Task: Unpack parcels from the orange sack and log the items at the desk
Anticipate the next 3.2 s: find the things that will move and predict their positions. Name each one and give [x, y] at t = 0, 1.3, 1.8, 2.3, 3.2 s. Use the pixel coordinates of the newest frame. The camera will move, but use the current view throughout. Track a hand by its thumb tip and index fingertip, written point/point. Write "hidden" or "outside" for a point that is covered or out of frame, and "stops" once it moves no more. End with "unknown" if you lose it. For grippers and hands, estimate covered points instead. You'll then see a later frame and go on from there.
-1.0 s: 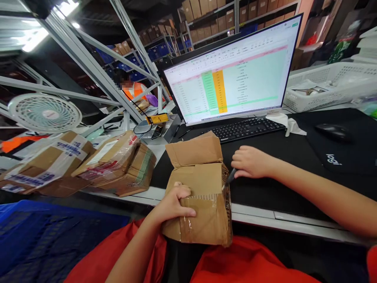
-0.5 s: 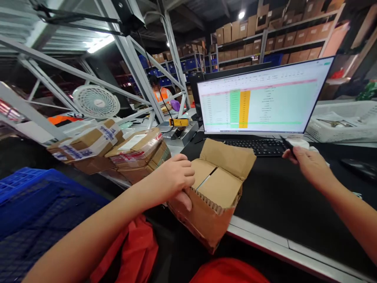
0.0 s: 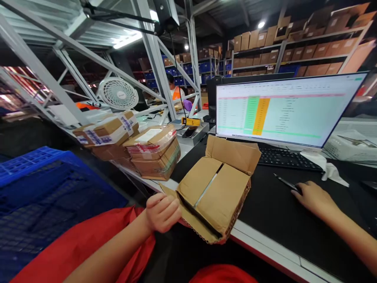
brown cardboard box with clear tape: [212, 191] [224, 205] [217, 215] [196, 180] [202, 175]
black utility knife: [289, 184] hidden [280, 186] hidden hidden
light blue beauty product box: hidden [221, 197] [211, 194] [264, 161] [282, 192]
left hand: [177, 209]/[177, 211] [211, 214]/[208, 193] [182, 177]/[185, 178] [176, 171]/[163, 161] [281, 206]/[264, 191]
right hand: [292, 187]/[296, 188] [228, 189]/[239, 188] [225, 188]/[230, 179] [288, 196]/[276, 201] unknown

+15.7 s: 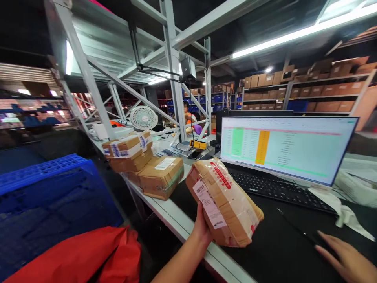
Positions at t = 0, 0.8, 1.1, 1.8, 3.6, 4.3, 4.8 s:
black utility knife: [299, 230] [303, 183] [283, 182] [282, 206] hidden [218, 197] [273, 223]
cardboard parcel with red-printed white tape: [224, 203] [242, 215] [240, 216] [238, 234] [226, 227] [233, 231] [233, 226]
left hand: [202, 201]/[215, 200] [235, 239]/[237, 225] [229, 228]/[246, 237] [228, 245]/[227, 196] [219, 223]/[223, 224] [230, 223]/[229, 219] [235, 231]/[230, 220]

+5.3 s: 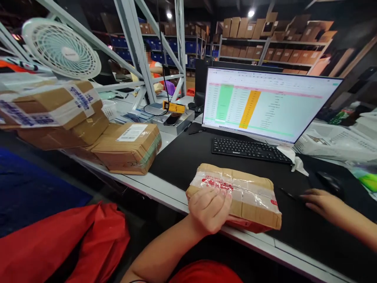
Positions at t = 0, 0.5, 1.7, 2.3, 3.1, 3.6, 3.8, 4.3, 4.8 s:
black utility knife: [293, 197] hidden [298, 188] [222, 178] [265, 180] [232, 176] [243, 177] [309, 194] hidden
cardboard parcel with red-printed white tape: [237, 198] [237, 195] [237, 217] [232, 200] [236, 194] stops
left hand: [229, 201]/[232, 198] [232, 189]/[233, 189] [235, 226]/[229, 220] [236, 200]/[240, 197] [251, 198]/[235, 193] [248, 193]/[236, 194] [245, 192]/[236, 193] [252, 197]/[235, 192] [253, 197]/[236, 195]
right hand: [306, 195]/[298, 195] [233, 180]/[226, 167] [301, 191]/[295, 190] [245, 196]/[226, 174] [301, 192]/[272, 189] [251, 188]/[240, 179] [271, 195]/[255, 187] [327, 204]/[301, 190] [263, 182]/[256, 165]

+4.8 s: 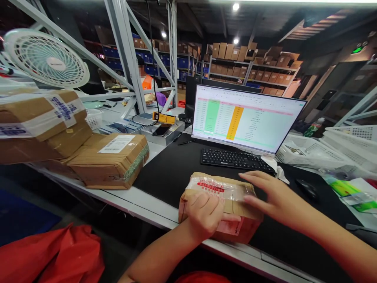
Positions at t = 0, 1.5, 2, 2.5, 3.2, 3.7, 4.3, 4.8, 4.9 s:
black utility knife: hidden hidden [305, 198] [284, 193] [290, 192] [266, 206] [256, 196] [287, 161] [284, 163]
cardboard parcel with red-printed white tape: [223, 207] [227, 219] [229, 219] [224, 206] [218, 203] [219, 185] [216, 186] [215, 192] [221, 200]
left hand: [237, 209]/[222, 208] [217, 233]/[216, 202] [225, 224]/[209, 223] [222, 180]/[200, 182] [208, 170]/[191, 179] [215, 172]/[198, 176] [215, 175]/[194, 178] [205, 190]/[188, 178] [209, 189]/[193, 185]
right hand: [247, 193]/[240, 176] [235, 176]/[229, 174] [233, 195]/[222, 185] [277, 189]/[271, 182] [286, 196]/[282, 195] [270, 205]/[255, 198] [263, 190]/[247, 185] [271, 164]/[264, 155] [264, 163]/[255, 155]

